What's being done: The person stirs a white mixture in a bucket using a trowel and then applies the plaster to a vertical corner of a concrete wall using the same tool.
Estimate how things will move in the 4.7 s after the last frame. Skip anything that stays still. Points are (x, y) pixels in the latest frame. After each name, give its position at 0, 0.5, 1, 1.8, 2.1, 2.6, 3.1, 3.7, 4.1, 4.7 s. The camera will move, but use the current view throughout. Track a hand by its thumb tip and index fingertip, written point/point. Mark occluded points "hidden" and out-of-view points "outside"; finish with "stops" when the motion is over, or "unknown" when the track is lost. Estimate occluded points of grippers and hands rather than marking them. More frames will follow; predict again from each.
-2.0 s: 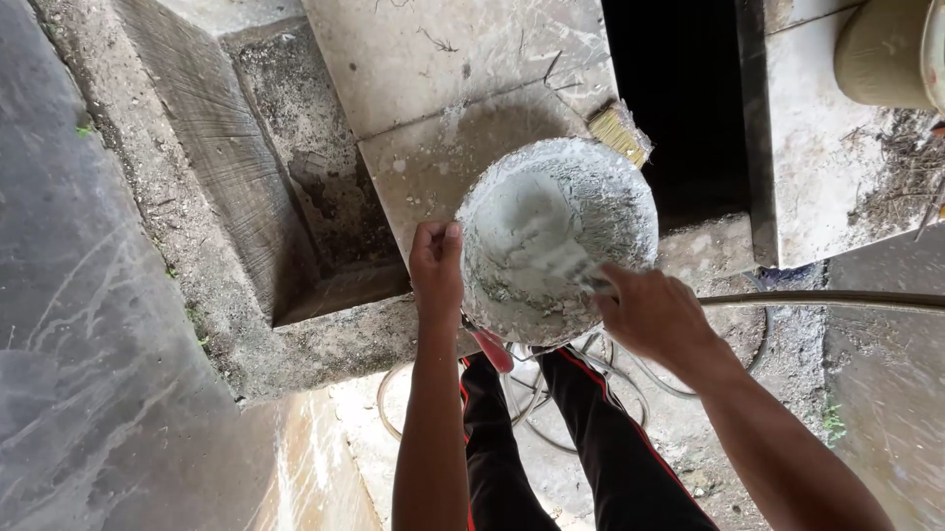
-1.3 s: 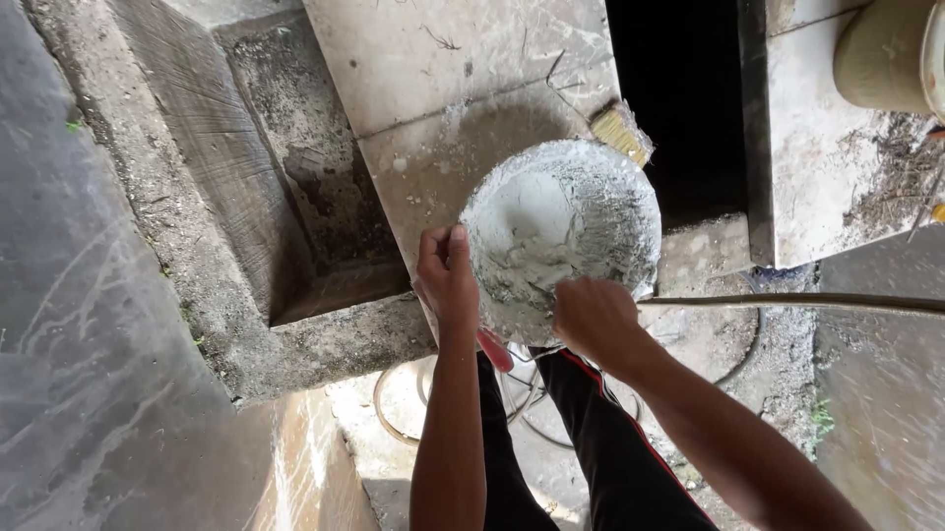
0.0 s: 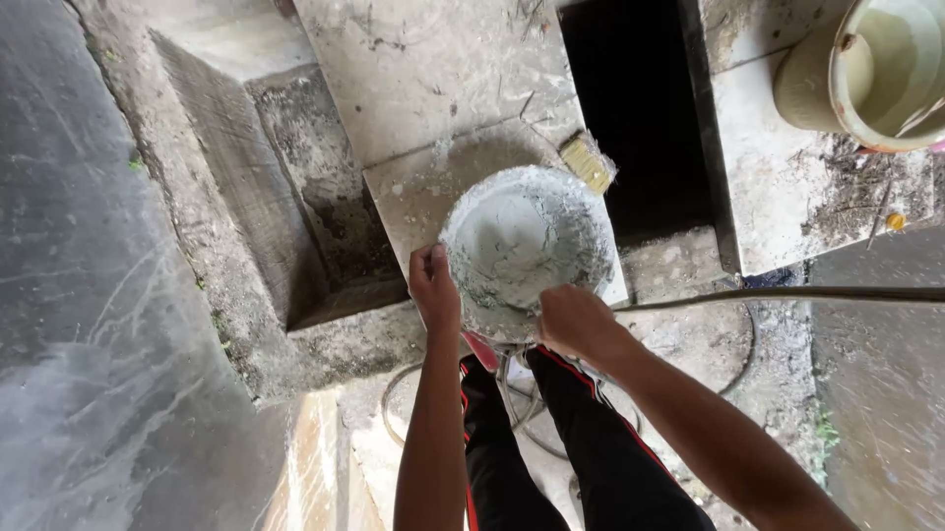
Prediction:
metal putty trowel with black and yellow handle: (534, 305) (531, 301) (522, 299) (574, 241) (554, 222) (549, 215) (571, 232) (553, 240) (544, 240) (538, 244)
right hand: (545, 315)/(556, 324) (555, 323)/(555, 322) (543, 330)/(549, 318) (594, 263)/(596, 242) (583, 251)/(586, 237) (573, 225)/(575, 223) (578, 240)/(586, 230) (547, 240)/(545, 228) (546, 235)/(536, 224) (549, 280)/(534, 266)

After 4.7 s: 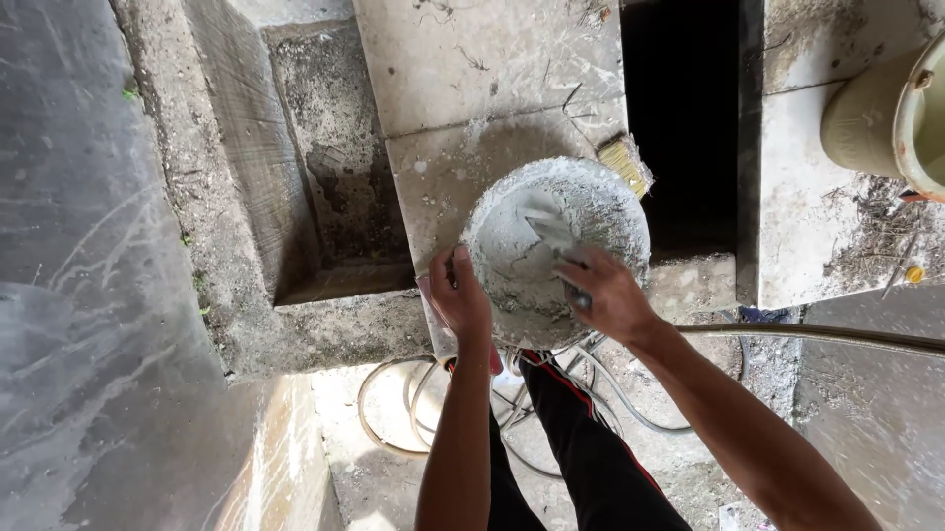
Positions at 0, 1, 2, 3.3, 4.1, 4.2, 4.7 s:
metal putty trowel with black and yellow handle: (560, 248) (559, 251) (556, 231) (562, 249) (530, 228) (532, 227) (535, 256)
right hand: (566, 286)/(554, 270) (568, 283)/(561, 267) (563, 268)/(554, 250) (564, 285)/(560, 266) (564, 272)/(536, 263) (577, 275)/(546, 264) (580, 310)/(541, 287)

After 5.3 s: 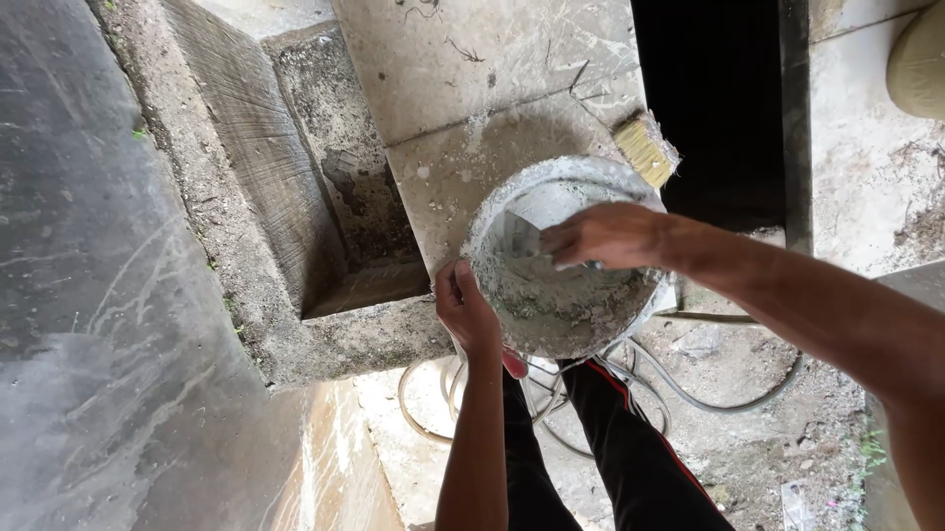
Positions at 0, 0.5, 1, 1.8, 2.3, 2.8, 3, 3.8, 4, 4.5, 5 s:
metal putty trowel with black and yellow handle: (533, 242) (587, 265) (532, 264) (550, 243) (545, 263) (562, 244) (539, 253) (566, 269) (561, 262) (560, 279) (577, 297)
plaster-crusted mixing bucket: (567, 257) (569, 258) (569, 256) (572, 255) (573, 256) (578, 253) (576, 253) (584, 257) stops
left hand: (460, 266)/(468, 262) (466, 263)/(472, 259) (467, 263)/(471, 258) (477, 261)/(480, 259) (477, 262)/(481, 258) (480, 259)/(486, 259) (479, 261)/(484, 260) (486, 258)/(484, 256) stops
right hand: (594, 253)/(556, 270) (634, 292)/(593, 292) (549, 292)/(532, 291) (552, 267)/(544, 258) (545, 293)/(542, 284) (560, 271)/(559, 262) (542, 278)/(534, 271) (576, 294)/(564, 285) (559, 287)/(544, 278) (572, 318)/(548, 290) (609, 318)/(568, 315)

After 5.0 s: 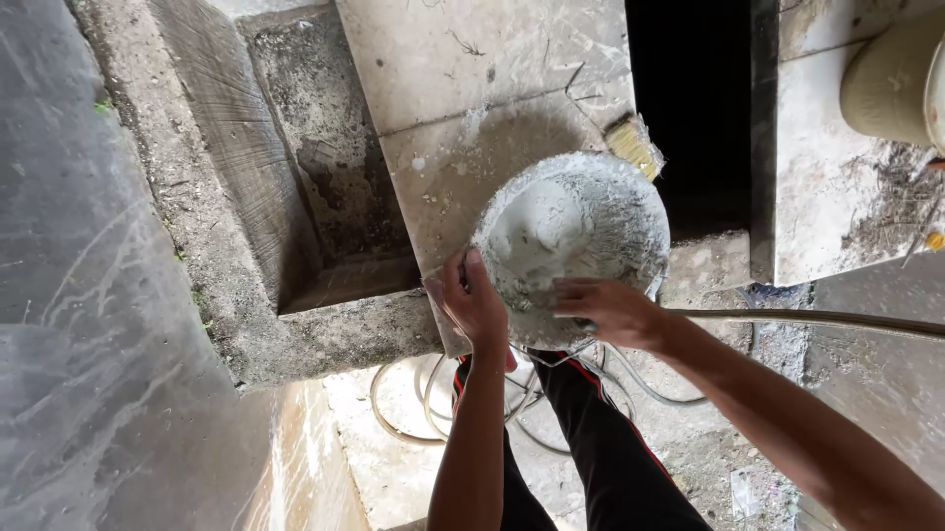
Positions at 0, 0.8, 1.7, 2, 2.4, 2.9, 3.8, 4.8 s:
metal putty trowel with black and yellow handle: (558, 294) (572, 262) (602, 265) (580, 254) (557, 262) (565, 271) (622, 263) (639, 306)
right hand: (588, 315)/(549, 312) (574, 283)/(568, 276) (616, 278)/(609, 266) (602, 253)/(600, 249) (577, 284)/(564, 263) (599, 302)/(593, 291) (659, 270)/(655, 264) (668, 320)/(658, 329)

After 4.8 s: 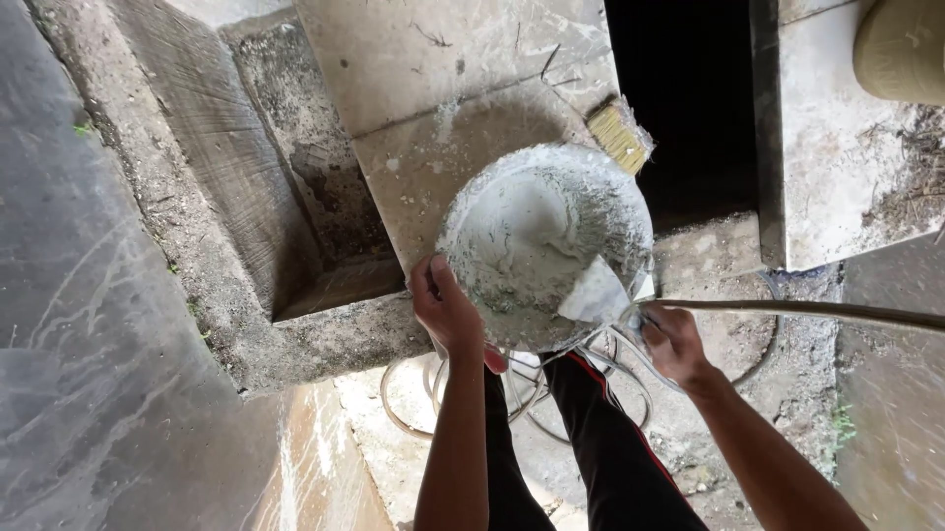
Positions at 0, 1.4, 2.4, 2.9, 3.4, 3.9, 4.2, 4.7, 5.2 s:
metal putty trowel with black and yellow handle: (617, 307) (625, 307) (611, 305) (605, 315) (611, 303) (608, 298) (606, 303) (610, 309) (598, 315)
plaster-crusted mixing bucket: (545, 248) (570, 268) (561, 288) (541, 289) (538, 279) (542, 282) (547, 288) (545, 359) (545, 359)
left hand: (436, 263)/(442, 256) (447, 274)/(453, 267) (455, 273)/(455, 268) (443, 272)/(447, 271) (441, 276)/(445, 276) (440, 275)/(444, 273) (442, 275)/(443, 271) (462, 272)/(459, 268) (486, 376)/(471, 366)
right hand: (645, 321)/(637, 330) (659, 323)/(638, 332) (643, 325)/(641, 347) (608, 338)/(625, 340) (614, 332)/(630, 335) (619, 326)/(618, 340) (619, 336)/(618, 347) (630, 328)/(640, 347) unknown

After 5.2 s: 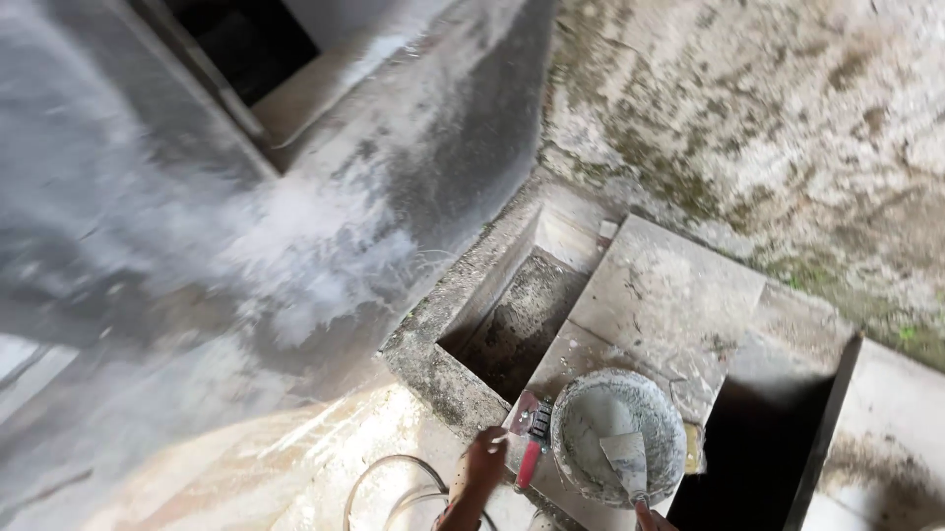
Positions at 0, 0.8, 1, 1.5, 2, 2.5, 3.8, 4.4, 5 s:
metal putty trowel with black and yellow handle: (603, 482) (592, 464) (587, 463) (617, 465) (644, 443) (629, 396) (403, 373) (187, 501) outside
left hand: (506, 440)/(503, 428) (458, 448)/(460, 434) (492, 445)/(497, 430) (476, 418)/(477, 393) (393, 355)/(391, 325) (333, 314)/(332, 287) (119, 522)/(97, 493) outside unknown

